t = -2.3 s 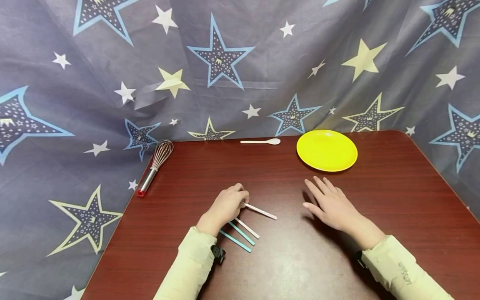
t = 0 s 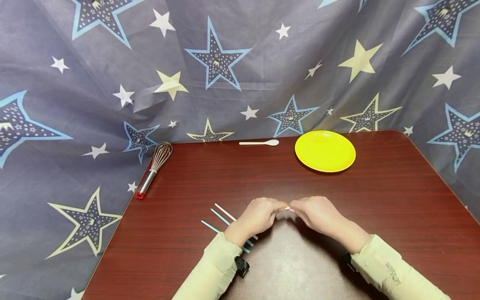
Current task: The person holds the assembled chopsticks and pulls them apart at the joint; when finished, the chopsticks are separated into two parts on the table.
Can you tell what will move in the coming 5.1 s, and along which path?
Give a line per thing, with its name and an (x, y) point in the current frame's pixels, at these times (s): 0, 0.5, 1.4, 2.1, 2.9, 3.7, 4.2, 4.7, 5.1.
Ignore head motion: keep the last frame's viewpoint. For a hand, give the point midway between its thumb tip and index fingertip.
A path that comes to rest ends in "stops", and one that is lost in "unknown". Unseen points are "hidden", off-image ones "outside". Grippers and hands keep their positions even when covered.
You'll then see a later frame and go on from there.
pink chopstick handle half: (295, 209) (301, 209) (297, 226) (295, 232) stops
pink chopstick tip half: (282, 209) (278, 208) (277, 197) (280, 200) stops
pink chopstick handle half: (255, 237) (255, 237) (255, 237) (255, 237) (255, 237) (249, 230) (257, 224) (266, 212) (280, 215)
pink chopstick tip half: (226, 212) (226, 212) (226, 212) (226, 212) (226, 212) (237, 216) (244, 217) (251, 210) (266, 213)
left hand: (281, 208) (277, 206) (270, 197) (273, 199) (231, 214) (228, 216) (234, 214) (237, 206) (253, 210)
right hand: (290, 212) (291, 209) (292, 226) (290, 230) (294, 224) (294, 224) (294, 224) (292, 218) (284, 207)

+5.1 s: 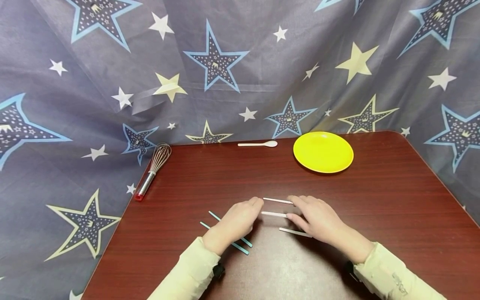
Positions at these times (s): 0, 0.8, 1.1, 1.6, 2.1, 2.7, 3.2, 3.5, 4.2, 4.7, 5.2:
pink chopstick handle half: (277, 215) (292, 216) (294, 217) (296, 216) (306, 208) (295, 222) (294, 224) (294, 227) stops
pink chopstick tip half: (263, 212) (282, 216) (284, 217) (283, 215) (272, 203) (281, 196) (282, 197) (281, 197) stops
left hand: (252, 211) (277, 218) (281, 218) (280, 215) (265, 205) (273, 197) (271, 196) (272, 196) (272, 196) (269, 199) (260, 196)
right hand: (282, 207) (286, 218) (290, 220) (291, 218) (302, 211) (291, 222) (291, 225) (289, 226) stops

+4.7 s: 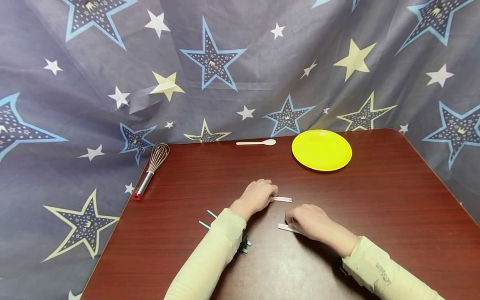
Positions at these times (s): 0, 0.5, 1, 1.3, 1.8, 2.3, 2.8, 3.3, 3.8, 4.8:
blue chopstick handle half: (240, 236) (240, 236) (240, 236) (240, 236) (240, 235) (246, 224) (244, 228) (246, 227) (261, 214) (287, 214)
blue chopstick tip half: (213, 215) (213, 215) (213, 215) (213, 215) (224, 221) (230, 224) (229, 225) (228, 227) (239, 219) (272, 217)
left hand: (267, 198) (259, 194) (236, 205) (227, 214) (219, 222) (221, 220) (221, 223) (222, 224) (235, 214) (270, 212)
right hand: (286, 225) (286, 226) (290, 223) (292, 221) (293, 220) (294, 220) (294, 219) (293, 220) (288, 210) (283, 216)

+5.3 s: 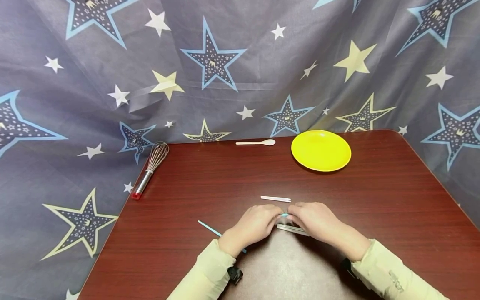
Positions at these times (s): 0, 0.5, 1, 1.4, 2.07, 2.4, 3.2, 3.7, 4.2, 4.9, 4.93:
blue chopstick handle half: (289, 215) (291, 218) (291, 219) (297, 216) (297, 219) (293, 220) (292, 223) stops
blue chopstick tip half: (281, 216) (283, 218) (282, 218) (272, 209) (272, 203) (278, 202) stops
left hand: (276, 217) (277, 219) (277, 219) (268, 209) (263, 203) (268, 201) (270, 200) (269, 199) (263, 200) (244, 212) (243, 213)

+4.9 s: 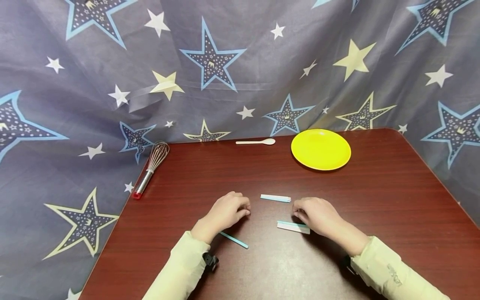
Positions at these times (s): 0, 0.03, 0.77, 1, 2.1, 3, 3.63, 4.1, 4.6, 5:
blue chopstick handle half: (235, 240) (235, 240) (235, 240) (235, 240) (255, 221) (284, 218) (287, 219) (288, 219) (288, 217) (296, 208)
blue chopstick tip half: (208, 226) (208, 226) (208, 226) (214, 229) (237, 220) (269, 218) (277, 218) (279, 219) (278, 217) (271, 205)
left hand: (244, 212) (243, 213) (218, 228) (215, 232) (232, 218) (265, 217) (273, 220) (275, 220) (275, 215) (263, 206)
right hand: (290, 214) (290, 214) (294, 213) (294, 213) (292, 212) (275, 219) (279, 220) (281, 222) (284, 219) (290, 210)

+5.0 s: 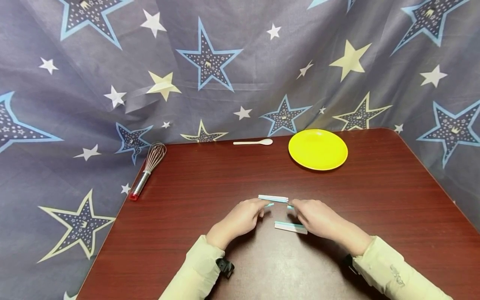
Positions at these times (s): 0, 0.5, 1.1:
blue chopstick handle half: (293, 208) (290, 218) (288, 221)
blue chopstick tip half: (268, 206) (271, 203) (277, 203)
right hand: (288, 210) (286, 218) (283, 220)

